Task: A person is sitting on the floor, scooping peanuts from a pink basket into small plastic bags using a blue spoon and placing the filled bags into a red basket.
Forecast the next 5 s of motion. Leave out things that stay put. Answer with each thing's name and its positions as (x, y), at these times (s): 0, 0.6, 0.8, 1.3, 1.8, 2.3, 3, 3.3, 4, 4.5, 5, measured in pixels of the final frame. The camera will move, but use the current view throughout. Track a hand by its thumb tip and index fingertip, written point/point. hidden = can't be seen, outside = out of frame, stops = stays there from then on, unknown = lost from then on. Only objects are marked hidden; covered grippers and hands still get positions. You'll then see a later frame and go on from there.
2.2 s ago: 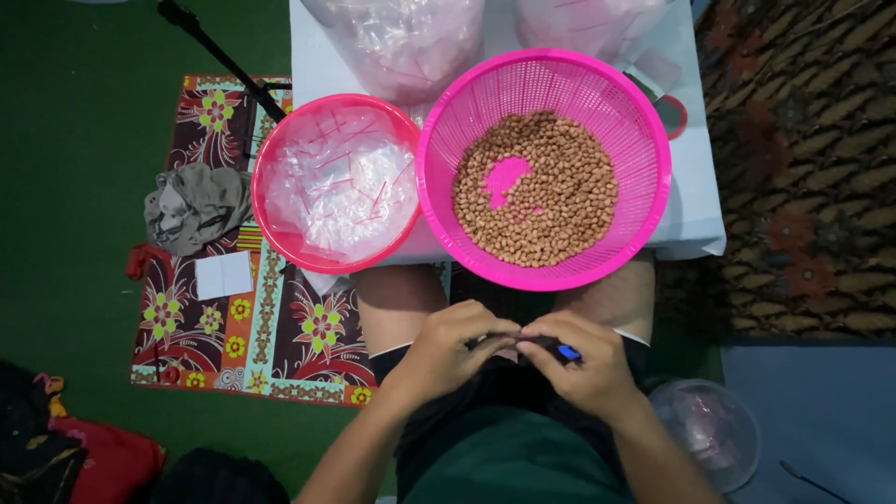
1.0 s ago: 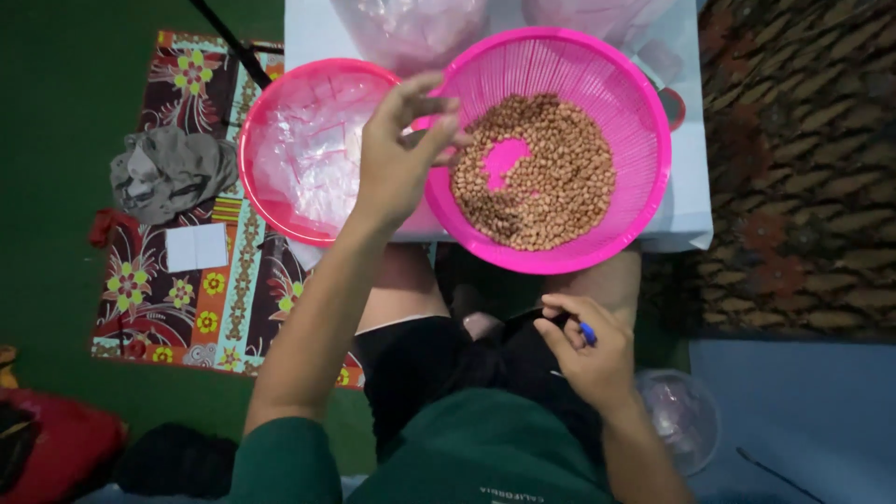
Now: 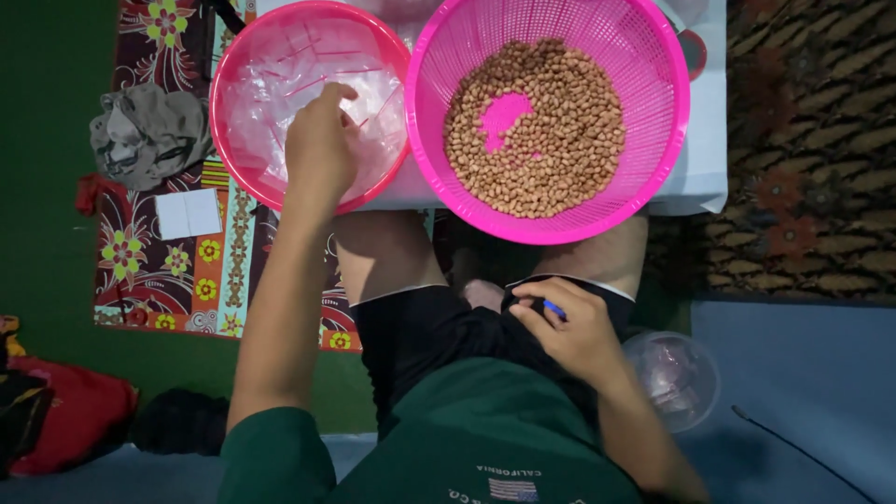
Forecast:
blue plastic spoon: (552, 308) (547, 326) (554, 333) (549, 316) (545, 315) (543, 319) (539, 307) (533, 303) (635, 242) (534, 195) (558, 206)
small clear zip bag: (350, 109) (301, 143) (460, 248) (485, 292) (494, 303) (494, 301) (488, 295) (490, 301) (439, 265) (423, 233) (429, 234)
left hand: (353, 138)/(352, 101) (308, 129)/(308, 111) (458, 269)/(439, 231) (489, 321)/(475, 285) (496, 330)/(488, 302) (488, 324)/(496, 323) (498, 329)/(501, 328) (496, 324)/(498, 325) (424, 285)/(420, 271) (399, 250)/(400, 246) (407, 251)/(410, 245)
right hand: (515, 305)/(514, 294) (500, 323)/(497, 316) (491, 329)/(491, 326) (486, 324)/(497, 317) (501, 317)/(502, 318) (511, 320)/(519, 324) (504, 318)/(506, 312) (510, 324)/(508, 317) (729, 274)/(689, 244) (558, 228)/(548, 208) (595, 229)/(580, 213)

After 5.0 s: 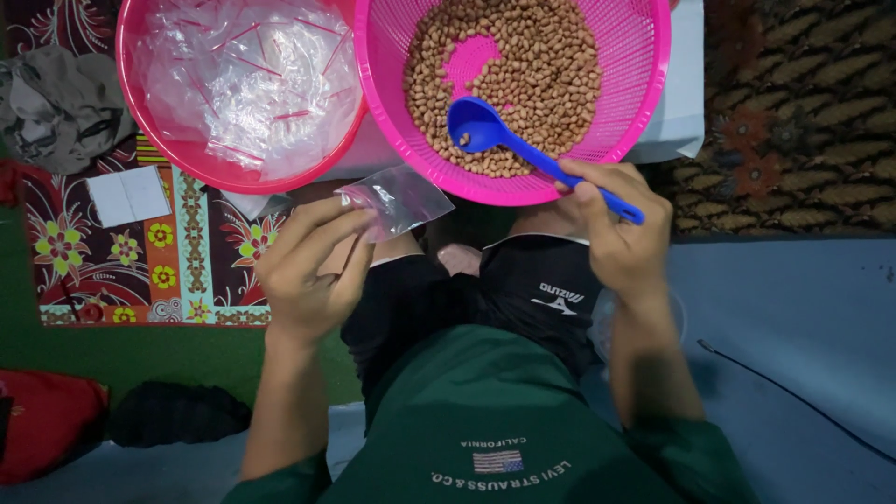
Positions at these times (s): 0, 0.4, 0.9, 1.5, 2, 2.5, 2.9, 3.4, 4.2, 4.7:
blue plastic spoon: (538, 158) (549, 164) (587, 136) (534, 131) (651, 228) (560, 268) (548, 278) (562, 268) (537, 280) (551, 245)
small clear zip bag: (396, 202) (404, 202) (400, 158) (441, 104) (446, 116) (510, 230) (493, 269) (487, 267) (484, 275) (436, 169)
left hand: (373, 223)/(376, 215) (382, 224)/(382, 215) (386, 171)/(387, 168) (451, 107)/(425, 94) (442, 141)/(444, 122) (498, 262)/(499, 253) (483, 265)/(490, 247) (478, 261)/(481, 254) (477, 267)/(480, 268) (418, 175)/(421, 156)
right hand: (579, 181)/(561, 164) (595, 184)/(574, 170) (657, 160)/(631, 144) (578, 217)/(575, 184) (770, 379)/(736, 300) (502, 269)/(514, 225) (501, 271)/(506, 257) (506, 258)/(506, 255) (491, 264)/(494, 272) (505, 256)/(509, 226)

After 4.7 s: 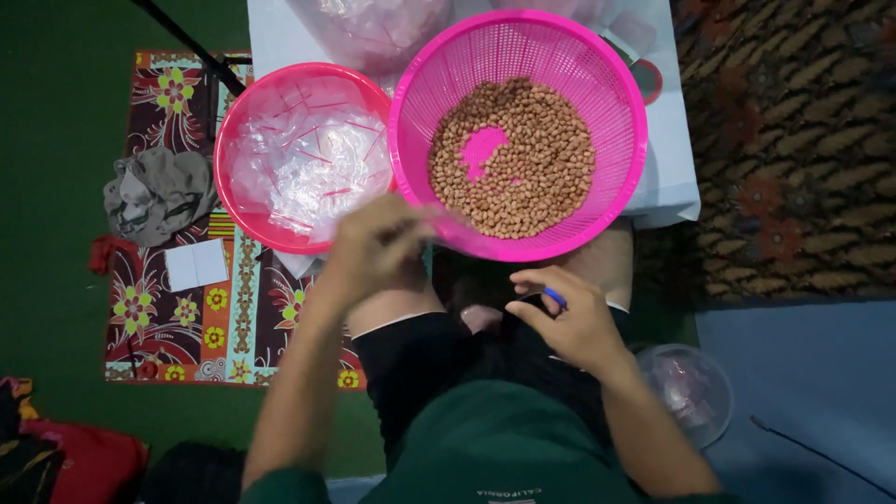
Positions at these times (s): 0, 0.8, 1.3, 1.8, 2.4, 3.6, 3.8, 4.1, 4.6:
blue plastic spoon: (553, 297) (540, 309) (522, 313) (525, 313) (540, 317) (527, 306) (526, 306) (533, 314) (521, 318)
small clear zip bag: hidden hidden hidden (337, 159) (466, 273) (484, 303) (482, 300) (468, 302) (481, 303)
left hand: (434, 233)/(436, 218) (298, 63)/(252, 10) (364, 182)/(354, 170) (339, 149)/(340, 143) (455, 281)/(465, 271) (480, 311)/(480, 304) (483, 319)/(482, 309) (489, 327)/(483, 319) (478, 324)/(481, 324)
right hand: (512, 306)/(515, 279) (513, 327)/(509, 304) (497, 334)/(491, 311) (500, 333)/(494, 310) (496, 299)/(491, 277) (483, 315)/(494, 307) (478, 316)/(490, 309) (488, 320)/(490, 310) (496, 321)/(495, 317)

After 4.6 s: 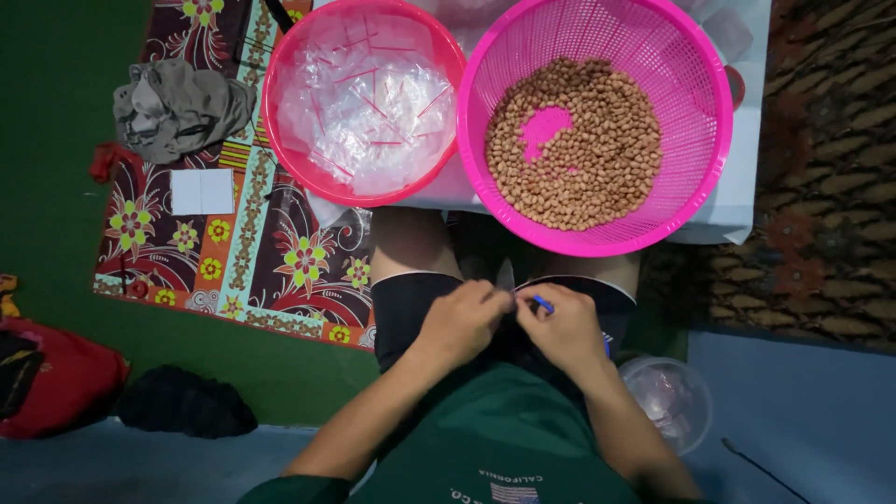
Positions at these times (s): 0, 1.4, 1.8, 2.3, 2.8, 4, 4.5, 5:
blue plastic spoon: (545, 305) (614, 211) (624, 219) (642, 225) (658, 213) (634, 191) (624, 187) (591, 186)
small clear zip bag: (507, 284) (493, 181) (521, 174) (520, 176) (508, 157) (503, 154) (509, 158) (515, 156)
left hand: (500, 305)/(504, 305) (466, 200)/(468, 181) (500, 185)/(506, 168) (504, 186)/(509, 171) (492, 167)/(498, 158) (487, 171)/(496, 160) (498, 170)/(498, 167) (503, 168)/(501, 166)
right hand: (519, 304)/(519, 300) (627, 242)/(636, 223) (648, 244)/(648, 225) (680, 244)/(667, 227) (697, 245)/(688, 224) (643, 230)/(649, 213) (632, 226)/(634, 210) (756, 224)/(778, 183)

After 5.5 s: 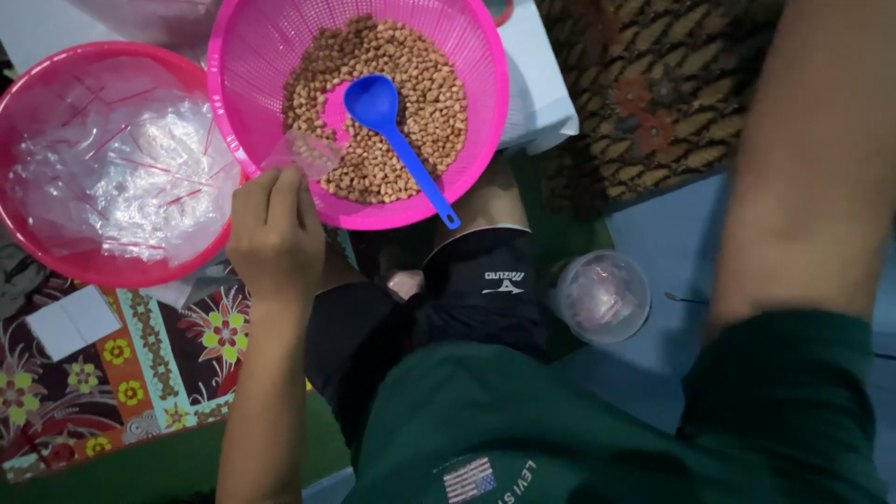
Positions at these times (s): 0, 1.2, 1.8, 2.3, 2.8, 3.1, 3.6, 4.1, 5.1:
blue plastic spoon: (400, 146) (420, 103) (404, 138) (430, 125) (406, 144) (419, 144) (431, 134) (434, 131) (435, 120)
small clear zip bag: (304, 155) (295, 159) (298, 157) (313, 155) (290, 144) (288, 146) (294, 147) (291, 148) (285, 144)
left hand: (301, 172)/(298, 171) (298, 184)/(288, 169) (296, 176)/(296, 171) (303, 167)/(298, 161) (286, 164)/(279, 151) (290, 169)/(280, 153) (294, 163)/(288, 158) (290, 164)/(288, 163) (286, 160)/(282, 160)
right hand: (560, 126)/(580, 35) (439, 119)/(439, 115) (444, 158)/(426, 149) (480, 154)/(460, 143) (443, 180)/(430, 161) (465, 159)/(451, 143) (467, 151)/(451, 147) (468, 150)/(454, 146) (471, 140)/(459, 133)

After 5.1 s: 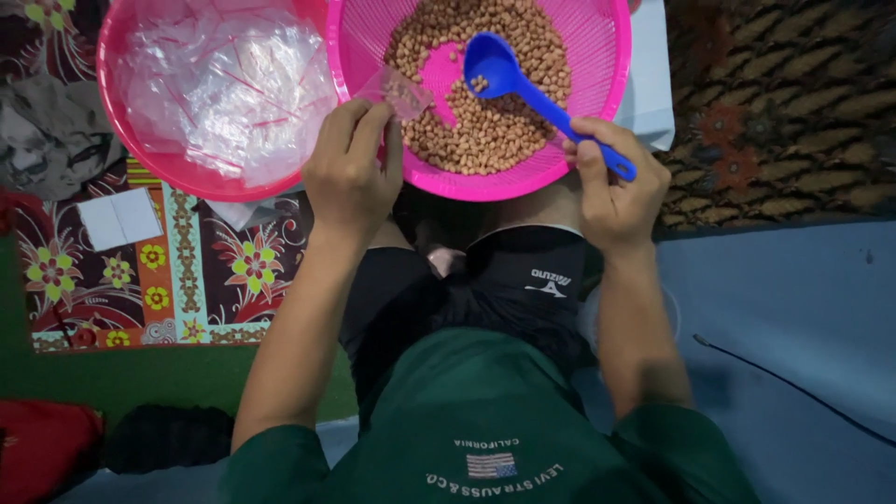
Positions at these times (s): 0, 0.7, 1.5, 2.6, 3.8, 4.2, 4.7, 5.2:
blue plastic spoon: (543, 106) (550, 105) (515, 119) (638, 320) (544, 285) (532, 291) (540, 279) (530, 284)
small clear zip bag: (396, 95) (418, 102) (436, 102) (478, 215) (462, 273) (481, 275) (475, 266) (465, 268)
left hand: (392, 111)/(389, 110) (411, 105)/(409, 107) (427, 105)/(422, 103) (454, 224)/(452, 210) (475, 282)/(473, 284) (467, 281)/(469, 275) (466, 273)/(471, 269) (467, 272)/(467, 262)
right hand: (581, 134)/(566, 124) (590, 133)/(575, 124) (557, 190)/(553, 172) (643, 328)/(630, 322) (475, 285)/(477, 293) (475, 289)/(477, 270) (484, 267)/(487, 265) (481, 267)/(482, 268)

